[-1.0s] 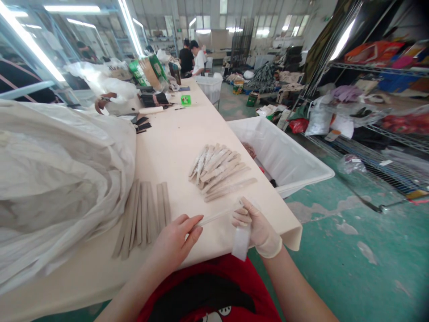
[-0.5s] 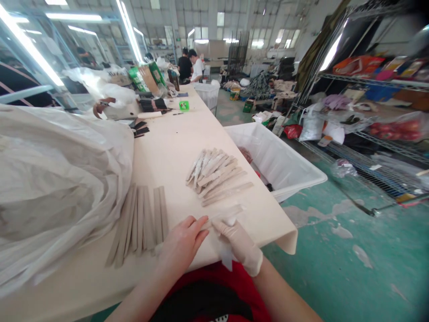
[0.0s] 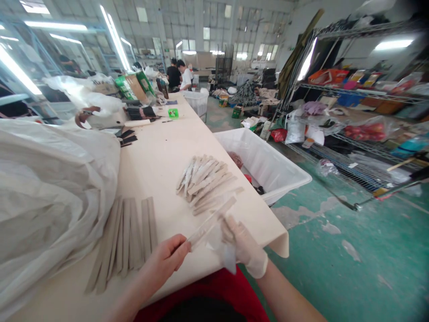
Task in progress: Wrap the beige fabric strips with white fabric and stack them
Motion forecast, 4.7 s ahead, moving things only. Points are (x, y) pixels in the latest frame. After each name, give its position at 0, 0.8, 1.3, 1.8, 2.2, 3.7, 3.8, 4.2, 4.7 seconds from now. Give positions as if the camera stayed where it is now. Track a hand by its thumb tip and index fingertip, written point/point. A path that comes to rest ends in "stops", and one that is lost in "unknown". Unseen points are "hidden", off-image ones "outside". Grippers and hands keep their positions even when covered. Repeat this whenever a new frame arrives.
bunch of translucent white sleeves: (227, 252) (236, 236) (228, 232) (225, 244) (223, 253) (219, 262) (223, 257) (229, 247) (227, 241)
beige fabric strip: (209, 223) (212, 189) (212, 193) stops
beige fabric strip: (145, 227) (145, 227) (145, 227) (145, 227) (141, 255) (207, 230) (210, 228) (218, 224) (226, 207)
beige fabric strip: (152, 224) (152, 224) (152, 224) (152, 224) (152, 224) (194, 235) (193, 242) (193, 235) (211, 214)
left hand: (193, 241)/(191, 255) (212, 200)/(209, 202) (212, 232)/(212, 236) (177, 227)/(176, 228) (154, 230)/(151, 227) (196, 244)/(191, 253) (196, 246)/(191, 256) (198, 241)/(190, 254) (213, 216)/(207, 227)
right hand: (221, 216)/(222, 225) (240, 210)/(234, 204) (231, 210)/(224, 206) unknown

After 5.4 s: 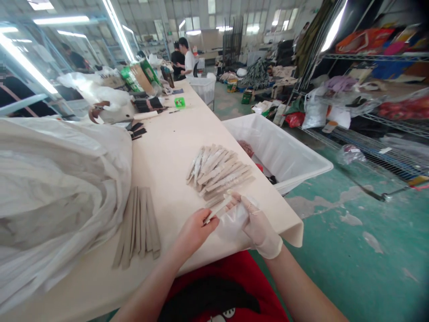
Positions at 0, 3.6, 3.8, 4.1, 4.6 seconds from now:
bunch of translucent white sleeves: (235, 222) hidden (206, 282) (223, 251) (247, 239)
beige fabric strip: (217, 209) hidden (178, 260) (207, 226) (229, 185)

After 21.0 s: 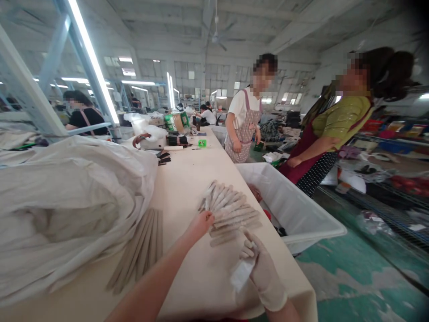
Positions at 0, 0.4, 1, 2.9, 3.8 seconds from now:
bunch of translucent white sleeves: hidden (236, 256) (230, 258) (240, 258) (237, 271)
beige fabric strip: (160, 233) (160, 233) (160, 233) (225, 241) (224, 243)
left hand: (212, 218)/(213, 219) (228, 252)/(226, 254) (215, 246)/(215, 251) (214, 257)/(218, 269) (207, 263)/(203, 277)

